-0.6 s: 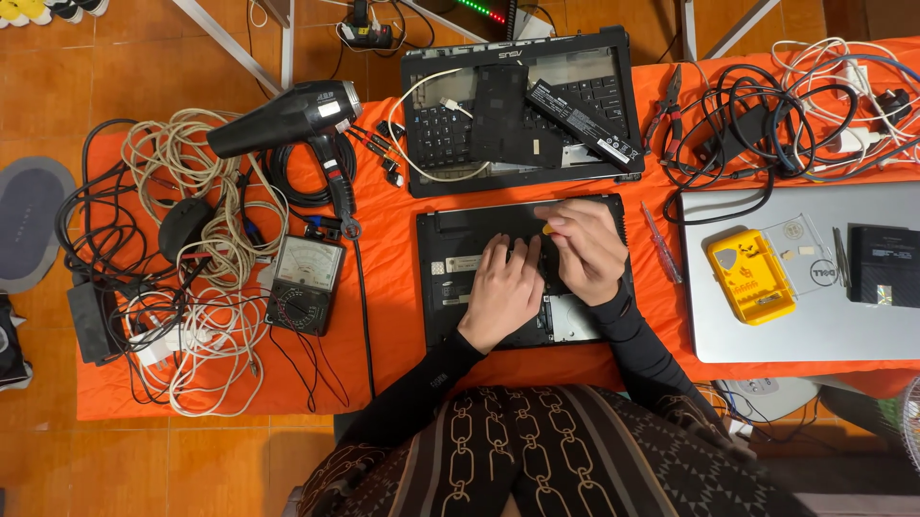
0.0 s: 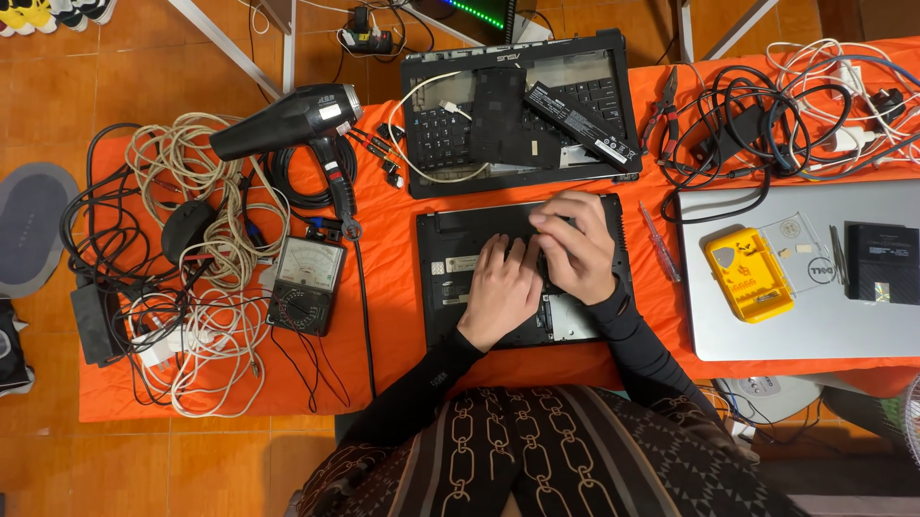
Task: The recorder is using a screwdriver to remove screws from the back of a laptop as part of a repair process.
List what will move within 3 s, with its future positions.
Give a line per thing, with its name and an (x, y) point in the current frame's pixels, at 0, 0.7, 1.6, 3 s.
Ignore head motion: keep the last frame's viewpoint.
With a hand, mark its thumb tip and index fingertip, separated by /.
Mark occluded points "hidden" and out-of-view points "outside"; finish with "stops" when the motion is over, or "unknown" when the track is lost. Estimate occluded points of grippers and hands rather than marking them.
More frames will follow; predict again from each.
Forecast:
red and yellow screwdriver: (547, 226) (551, 224) (584, 209) (557, 221)
left hand: (532, 272)/(530, 240) (517, 255)/(508, 236) (505, 231)/(503, 231) (512, 237)/(508, 232)
right hand: (536, 230)/(537, 216) (550, 227)/(555, 210) (593, 214)/(610, 192) (559, 220)/(569, 202)

